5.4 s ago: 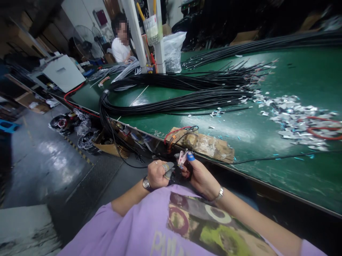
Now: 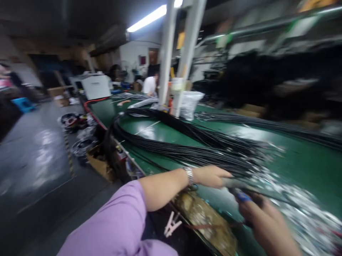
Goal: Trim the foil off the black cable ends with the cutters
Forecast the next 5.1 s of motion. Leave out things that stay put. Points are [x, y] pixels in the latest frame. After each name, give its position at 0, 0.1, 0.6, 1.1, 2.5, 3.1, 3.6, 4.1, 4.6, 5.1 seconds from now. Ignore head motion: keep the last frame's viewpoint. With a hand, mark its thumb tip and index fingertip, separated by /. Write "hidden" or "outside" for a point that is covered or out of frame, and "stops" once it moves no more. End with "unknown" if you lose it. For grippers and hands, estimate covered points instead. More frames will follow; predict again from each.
small cutters with red strap: [255, 203] [252, 198] [277, 205] [269, 202] [253, 200] [256, 199] [260, 203] [268, 202] [265, 199] [280, 205]
handful of black cables: [235, 181] [232, 176] [226, 172] [231, 177] [232, 175] [228, 170] [230, 176] stops
left hand: [225, 188]/[231, 190] [231, 181]/[228, 187] [221, 172]/[213, 175] [241, 184]/[227, 187] [235, 181]/[226, 180] [244, 181]/[226, 181] [244, 192]/[228, 188] [234, 186]/[227, 185] [235, 183]/[226, 183] [230, 180]/[221, 180]
right hand: [232, 187]/[232, 193] [234, 190]/[237, 192] [254, 184]/[251, 189] [258, 183]/[246, 187] [242, 186]/[239, 199] [238, 187]/[233, 181] [245, 186]/[242, 195] [239, 186]/[248, 181] [238, 184]/[247, 180] [257, 185]/[255, 184]

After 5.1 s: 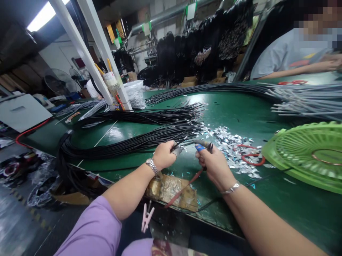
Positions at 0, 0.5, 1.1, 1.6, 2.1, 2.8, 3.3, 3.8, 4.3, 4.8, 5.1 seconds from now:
small cutters with red strap: [209, 151] [203, 151] [202, 152] [201, 153] [203, 151] [200, 153] [201, 152] [197, 157] [202, 154] stops
left hand: [180, 150]/[176, 153] [178, 155]/[178, 152] [181, 144]/[175, 150] [182, 154]/[181, 156] [185, 154]/[183, 152] [185, 146]/[179, 152] [186, 145]/[179, 151] [187, 146]/[179, 150] [186, 153]/[180, 154] [189, 156]/[183, 152] [179, 148]/[177, 147]
right hand: [193, 144]/[194, 143] [184, 151]/[192, 146] [184, 149]/[189, 149] [183, 153]/[189, 147] [185, 153]/[193, 148] [188, 152]/[188, 143] [186, 149]/[186, 147] [188, 158]/[188, 159] [184, 151]/[191, 155] [187, 159]/[192, 157] [190, 150]/[189, 149]

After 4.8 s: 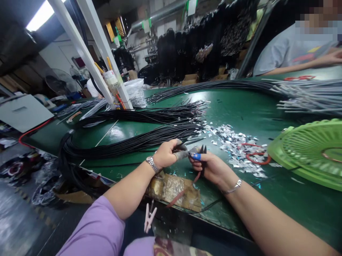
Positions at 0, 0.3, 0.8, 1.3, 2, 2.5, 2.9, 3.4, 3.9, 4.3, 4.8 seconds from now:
small cutters with red strap: [203, 154] [204, 152] [193, 150] [193, 151] [192, 152] [197, 148] [191, 152] [192, 151] [201, 147] [202, 149] [197, 152]
handful of black cables: [181, 146] [179, 142] [172, 140] [175, 142] [177, 143] [178, 143] [176, 141] [177, 143] [175, 142] [181, 148] [183, 155]
left hand: [192, 155]/[185, 152] [181, 147]/[179, 146] [177, 141]/[174, 146] [177, 145]/[178, 149] [179, 150]/[179, 151] [188, 147]/[180, 150] [181, 145]/[178, 148] [185, 144]/[178, 149] [186, 146]/[177, 149] [184, 154]/[180, 156] [185, 161]/[182, 160]
right hand: [190, 158]/[195, 157] [192, 149]/[192, 148] [188, 152]/[187, 145] [186, 150]/[185, 150] [186, 150]/[189, 157] [187, 145]/[188, 149] [181, 152]/[187, 158] [187, 151]/[186, 153] [191, 144]/[191, 150] [187, 152]/[192, 150] [189, 159]/[191, 156]

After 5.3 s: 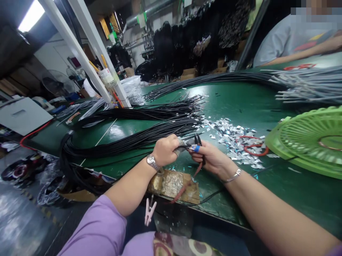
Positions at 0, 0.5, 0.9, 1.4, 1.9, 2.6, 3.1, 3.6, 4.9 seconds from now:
small cutters with red strap: [198, 144] [199, 142] [203, 142] [204, 141] [194, 158] [191, 160] [193, 149] [196, 150] [197, 145]
handful of black cables: [182, 145] [177, 138] [178, 140] [178, 143] stops
left hand: [181, 148]/[181, 146] [190, 142]/[179, 149] [191, 144]/[180, 149] [188, 155]/[181, 152] [185, 155]/[180, 152] [182, 160]/[179, 156] [182, 158]/[179, 155] [181, 156]/[177, 155] [188, 154]/[180, 155]
right hand: [187, 150]/[191, 146] [188, 142]/[190, 135] [186, 143]/[191, 138] [190, 139]/[189, 147] [192, 154]/[190, 164] [187, 161]/[198, 165] [187, 150]/[189, 156] [188, 157]/[189, 156] [182, 150]/[186, 147]

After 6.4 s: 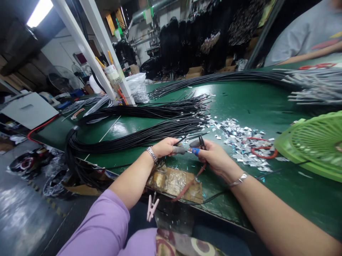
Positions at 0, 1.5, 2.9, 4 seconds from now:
small cutters with red strap: [202, 144] [198, 146] [195, 150] [192, 162]
left hand: [190, 152]/[182, 152] [191, 154]/[182, 153] [191, 159]/[181, 156] [185, 161]/[182, 155]
right hand: [187, 149]/[193, 147] [188, 152]/[189, 149] [185, 155]/[186, 150] [190, 163]/[195, 168]

